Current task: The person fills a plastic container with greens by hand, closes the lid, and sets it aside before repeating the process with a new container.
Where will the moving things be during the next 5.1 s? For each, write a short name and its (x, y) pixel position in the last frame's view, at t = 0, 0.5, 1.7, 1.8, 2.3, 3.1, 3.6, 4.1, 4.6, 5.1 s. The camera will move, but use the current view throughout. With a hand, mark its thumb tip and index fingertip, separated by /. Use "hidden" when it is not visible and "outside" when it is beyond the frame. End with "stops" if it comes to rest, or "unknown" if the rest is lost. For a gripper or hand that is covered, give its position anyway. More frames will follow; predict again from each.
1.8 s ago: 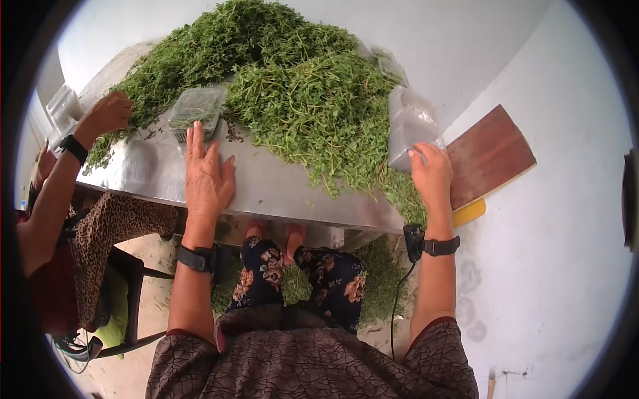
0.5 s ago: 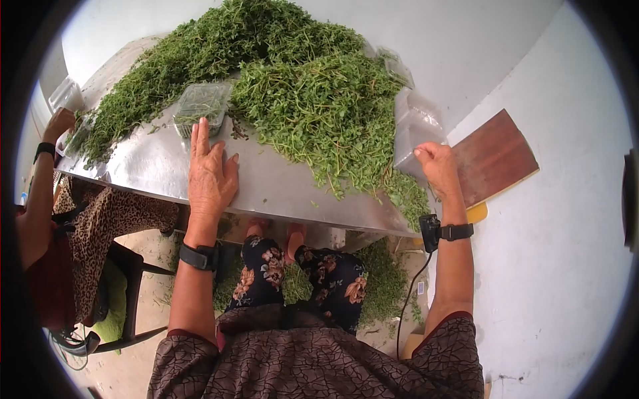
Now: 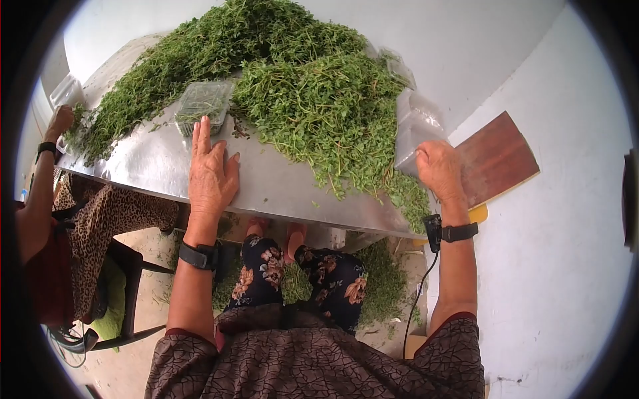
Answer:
open clear plastic clamshell container: hidden hidden hidden hidden hidden hidden hidden hidden (444, 116) (465, 75)
left hand: (230, 157)/(222, 150) (229, 157)/(223, 150) (228, 158)/(222, 150) (228, 157)/(222, 150) (228, 156)/(222, 150) (228, 157)/(222, 149) (227, 156)/(221, 139) (389, 184)/(404, 151) (415, 185)/(422, 158) (406, 186)/(417, 161)
right hand: (419, 153)/(422, 153) (420, 153)/(418, 150) (428, 140)/(430, 139) (429, 138)/(432, 138) (419, 146)/(431, 148) (444, 105)/(455, 115) (446, 94)/(456, 107) (443, 94)/(454, 106) (458, 84)/(467, 99) (509, 55)/(507, 68)

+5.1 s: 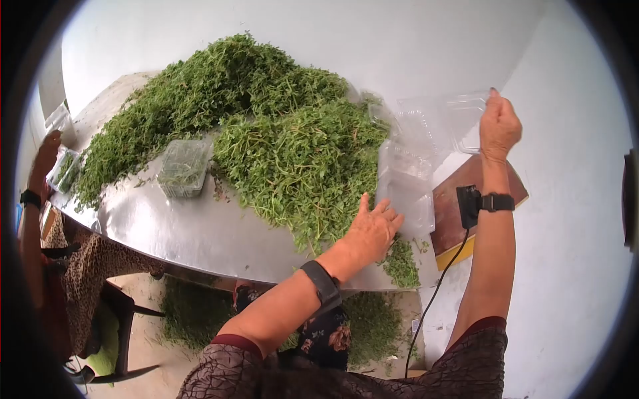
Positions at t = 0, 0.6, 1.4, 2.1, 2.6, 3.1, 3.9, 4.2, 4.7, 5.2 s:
clear clamshell container packed with greens: (184, 168) (184, 168) (184, 168) (184, 168) (184, 168) (184, 168) (167, 157) stops
open clear plastic clamshell container: (444, 122) (365, 231) (345, 206) (354, 213) (342, 213) (336, 209) (329, 207) (330, 206) (326, 198) (203, 143)
left hand: (387, 242)/(398, 215) (276, 257)/(276, 235) (258, 244)/(247, 223) (260, 249)/(250, 224) (258, 249)/(251, 227) (258, 247)/(250, 225) (202, 193)/(188, 166) (205, 218)/(192, 193) (213, 220)/(194, 191) (227, 241)/(201, 186)
right hand: (490, 93)/(489, 108) (445, 232)/(425, 237) (404, 229)/(387, 234) (408, 228)/(390, 237) (404, 228)/(385, 233) (397, 225)/(382, 231) (393, 223)/(378, 231) (393, 225)/(378, 231) (400, 207)/(386, 211) (207, 162)/(218, 185)

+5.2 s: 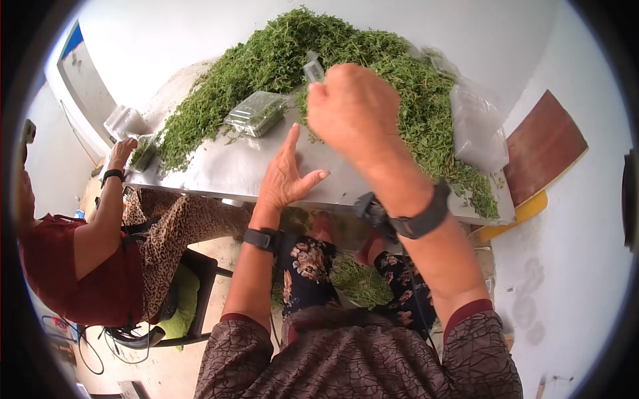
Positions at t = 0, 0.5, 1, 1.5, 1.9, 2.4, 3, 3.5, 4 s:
open clear plastic clamshell container: (316, 72) (292, 130) (291, 139) (297, 137) (291, 148) (289, 138) (299, 142) (301, 151) (319, 152)
left hand: (327, 173)/(298, 129) (316, 163)/(289, 125) (308, 161)/(305, 139) (295, 149)/(291, 160) (285, 151)/(286, 173) (278, 149)/(284, 172) (278, 148)/(283, 172) (280, 144)/(285, 169) (288, 142)/(291, 173)
right hand: (320, 86)/(331, 104) (313, 148)/(313, 137) (327, 154)/(321, 149) (316, 165)/(310, 157) (331, 120)/(330, 112) (316, 111)/(305, 88) (387, 100)/(371, 99) (431, 103)/(418, 86) (419, 163)/(421, 136)

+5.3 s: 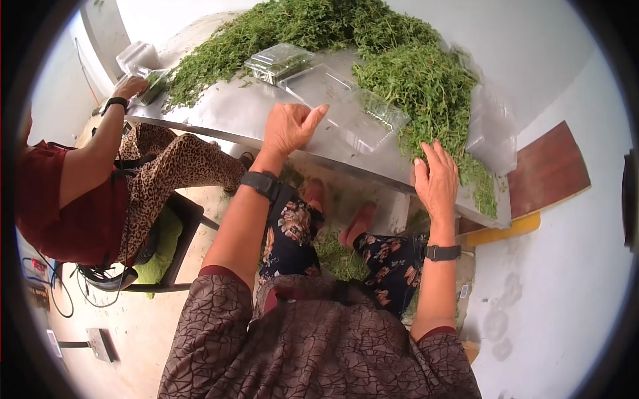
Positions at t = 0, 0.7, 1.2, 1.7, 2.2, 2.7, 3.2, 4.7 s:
open clear plastic clamshell container: (342, 107) (342, 107) (344, 106) (329, 100) (316, 102) (321, 101) stops
left hand: (326, 108)/(303, 126) (319, 112)/(308, 99) (322, 127)/(341, 115) (323, 132)/(341, 116) (317, 132)/(337, 117) (317, 128)/(336, 117) stops
right hand: (420, 161)/(426, 143) (419, 161)/(426, 144) (420, 162)/(426, 145) (420, 162)/(425, 144) (420, 161)/(425, 144) (421, 162)/(425, 144) (441, 120)/(450, 98) (437, 88)/(441, 88)

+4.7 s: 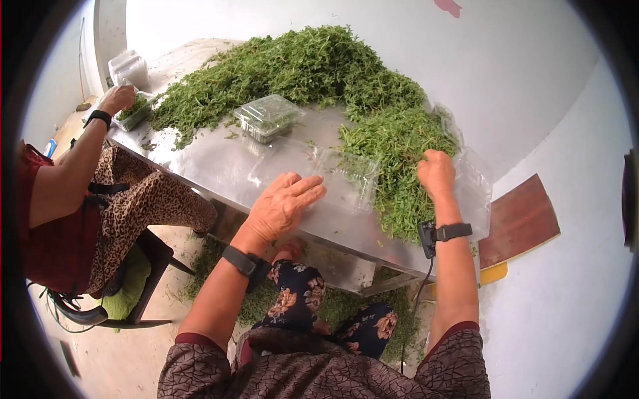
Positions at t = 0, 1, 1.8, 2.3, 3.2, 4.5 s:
handful of leafy greens: (421, 160) (437, 166) (340, 180) stops
right hand: (423, 161)/(426, 162) (437, 159)/(434, 161) (412, 143)/(414, 139) (394, 152)/(399, 141) (400, 150)/(403, 147) (412, 169)/(415, 172)

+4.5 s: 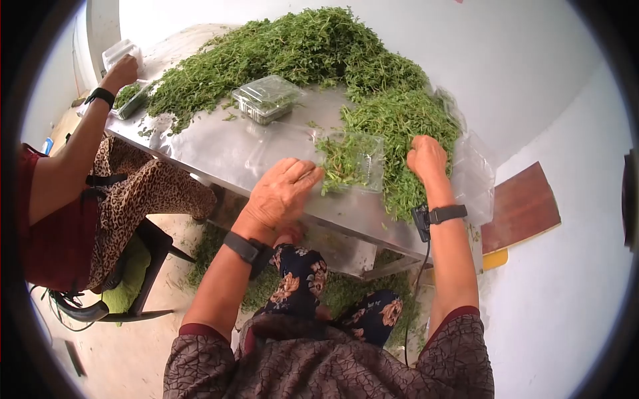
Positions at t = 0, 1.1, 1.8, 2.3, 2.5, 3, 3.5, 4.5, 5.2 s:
right hand: (416, 151)/(418, 153) (440, 163)/(439, 160) (399, 134)/(400, 132) (378, 180)/(381, 177) (384, 179)/(388, 174) (360, 171)/(363, 163) (375, 178)/(378, 166) (369, 180)/(373, 166) (398, 183)/(411, 179)

